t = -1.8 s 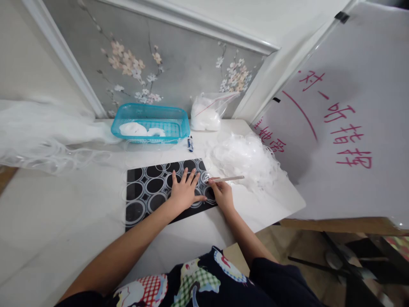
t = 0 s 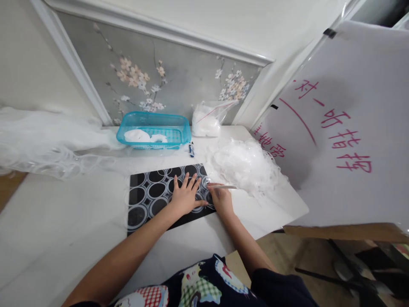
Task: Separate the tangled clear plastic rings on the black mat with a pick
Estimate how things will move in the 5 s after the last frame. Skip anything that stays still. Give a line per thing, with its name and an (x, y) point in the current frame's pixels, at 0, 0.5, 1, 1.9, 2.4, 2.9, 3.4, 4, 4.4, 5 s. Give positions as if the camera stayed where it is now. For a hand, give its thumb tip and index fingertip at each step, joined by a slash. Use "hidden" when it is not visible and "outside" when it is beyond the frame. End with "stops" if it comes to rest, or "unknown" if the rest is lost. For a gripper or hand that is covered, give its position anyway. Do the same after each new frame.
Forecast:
white pen-shaped pick: (222, 186) (253, 163) (242, 176) (230, 173) (220, 171) (225, 170) (227, 171) (233, 176) (183, 200) (156, 202)
sheet of translucent plastic rings: (167, 191) (167, 191) (167, 191) (167, 191) (167, 191) (167, 191) (167, 191) (174, 190) (175, 193) (175, 193)
left hand: (207, 199)/(201, 178) (206, 198)/(200, 178) (209, 204)/(207, 183) (204, 189)/(205, 184) (202, 183)/(205, 183) (201, 181)/(204, 183) (204, 168)/(201, 172) (187, 178)/(183, 177) (137, 248)/(143, 233) (137, 249)/(142, 235)
right hand: (209, 186)/(205, 186) (235, 163)/(229, 161) (227, 172)/(225, 172) (216, 173)/(213, 178) (211, 171)/(207, 178) (215, 169)/(210, 176) (215, 171)/(210, 179) (223, 175)/(219, 180) (162, 216)/(160, 217) (140, 224)/(140, 226)

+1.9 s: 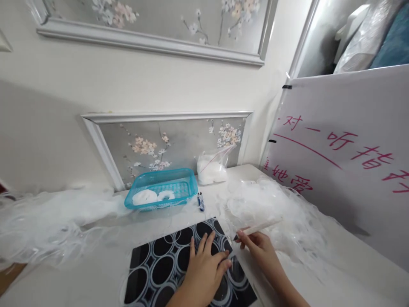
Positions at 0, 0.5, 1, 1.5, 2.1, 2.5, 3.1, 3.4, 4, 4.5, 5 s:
white pen-shaped pick: (257, 229) (243, 227) (250, 224) (253, 226) (262, 232) (200, 286) (166, 293) outside (205, 288) outside (231, 282)
sheet of translucent plastic rings: (181, 263) (181, 263) (181, 263) (181, 263) (190, 264) (191, 271) (191, 271) (191, 271) (191, 271) (191, 271) (199, 259)
left hand: (230, 260)/(230, 250) (225, 248)/(229, 247) (223, 245)/(228, 248) (222, 225)/(220, 231) (201, 245)/(197, 243) outside outside outside outside outside outside
right hand: (239, 231)/(237, 237) (232, 228)/(230, 239) (236, 225)/(233, 236) (236, 228)/(234, 240) (248, 232)/(246, 240) outside outside outside outside outside (209, 304)/outside

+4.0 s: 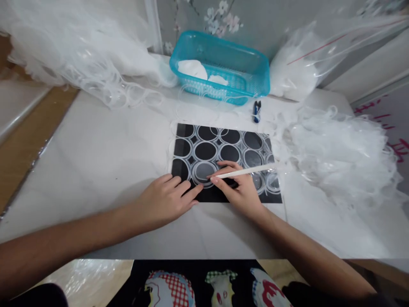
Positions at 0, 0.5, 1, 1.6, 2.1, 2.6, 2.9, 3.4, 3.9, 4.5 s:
white pen-shaped pick: (243, 172) (228, 217) (272, 179) (266, 182) (308, 201) (298, 194) (290, 216) (329, 199) (320, 196) outside
sheet of translucent plastic rings: (222, 154) (222, 154) (232, 152) (232, 154) (239, 153) (238, 152) (239, 151) (242, 150) stops
left hand: (195, 200)/(199, 187) (199, 200)/(201, 188) (218, 203)/(222, 188) (220, 201)/(225, 187) (238, 202)/(236, 189) (242, 205)/(247, 188) (243, 204)/(246, 188) (260, 204)/(266, 188) (263, 203)/(265, 183) (255, 206)/(259, 190)
right hand: (212, 181)/(209, 181) (213, 181)/(207, 185) (239, 182)/(236, 182) (234, 186)/(231, 186) (273, 182)/(267, 180) (261, 187)/(257, 185) (259, 194)/(251, 191) (291, 185)/(284, 182) (282, 186)/(277, 183) (377, 160)/(362, 160)

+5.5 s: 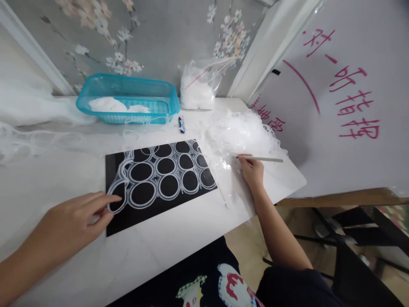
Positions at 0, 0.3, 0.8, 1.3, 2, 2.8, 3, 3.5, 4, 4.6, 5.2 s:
white pen-shaped pick: (259, 159) (261, 156) (275, 154) (268, 149) (272, 148) (262, 168) (229, 159) (187, 159) (189, 161) (183, 166) (180, 167)
clear oval plastic piece: hidden hidden (246, 157) (245, 149) (243, 155) (211, 164) (184, 178) (156, 180) (156, 187) (156, 189) (154, 195)
left hand: (109, 208)/(120, 200) (163, 196)/(174, 193) (239, 146)/(248, 138) (250, 144)/(246, 146) (244, 147)/(245, 151) (210, 156)/(203, 159) (177, 173)/(170, 175) (150, 180)/(148, 181) (152, 181)/(151, 188) (151, 197)/(153, 202) (157, 191)/(157, 187)
right hand: (240, 156)/(237, 157) (244, 153)/(240, 154) (256, 147)/(253, 148) (258, 146)/(256, 148) (264, 147)/(260, 149) (239, 162)/(235, 161) (205, 169)/(201, 169) (164, 169)/(164, 171) (165, 174)/(163, 174) (166, 174)/(164, 178) (162, 180)/(161, 184)

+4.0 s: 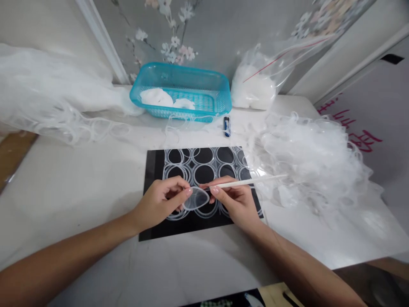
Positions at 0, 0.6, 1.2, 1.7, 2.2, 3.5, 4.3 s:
white pen-shaped pick: (245, 182) (235, 185) (231, 185) (238, 183) (240, 185) (235, 192) (233, 220)
clear oval plastic piece: (195, 199) (193, 199) (192, 207) stops
left hand: (192, 191)/(189, 198) (188, 208)/(188, 212) (196, 205)/(196, 199) (196, 198)/(193, 205) (196, 200)/(192, 205) (198, 202)/(194, 207) (194, 202)/(195, 209)
right hand: (211, 189)/(208, 189) (212, 191)/(207, 192) (206, 197)/(203, 198) (209, 193)/(206, 194) (209, 194)/(206, 193) (205, 197)/(201, 196) (201, 205)/(187, 206)

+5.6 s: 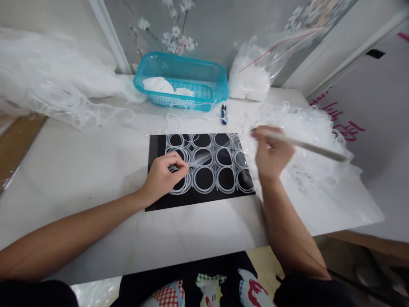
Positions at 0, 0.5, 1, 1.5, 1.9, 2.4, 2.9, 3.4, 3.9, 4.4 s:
white pen-shaped pick: (302, 145) (342, 130) (334, 129) (254, 137) (256, 139) (234, 156) (204, 140) (205, 146) (174, 147) (177, 152)
sheet of translucent plastic rings: (205, 159) (205, 159) (205, 159) (205, 159) (205, 159) (205, 159) (205, 159) (192, 162) stops
clear oval plastic piece: (198, 159) (241, 135) (312, 110) hidden hidden hidden hidden hidden hidden hidden
left hand: (188, 168)/(187, 174) (248, 126)/(241, 135) (327, 107)/(322, 110) (388, 117)/(374, 115) (249, 133)/(244, 129) (156, 206)/(163, 198) (168, 203)/(166, 191) (145, 174)/(137, 181) (159, 197)/(164, 186) (167, 210)/(168, 183)
right hand: (261, 139)/(253, 140) (333, 123)/(309, 129) (318, 126)/(300, 127) (240, 143)/(231, 143) (236, 139)/(231, 141) (204, 168)/(202, 169) (180, 150)/(180, 151) (178, 155)/(177, 157) (154, 163)/(152, 165) (156, 167)/(151, 170)

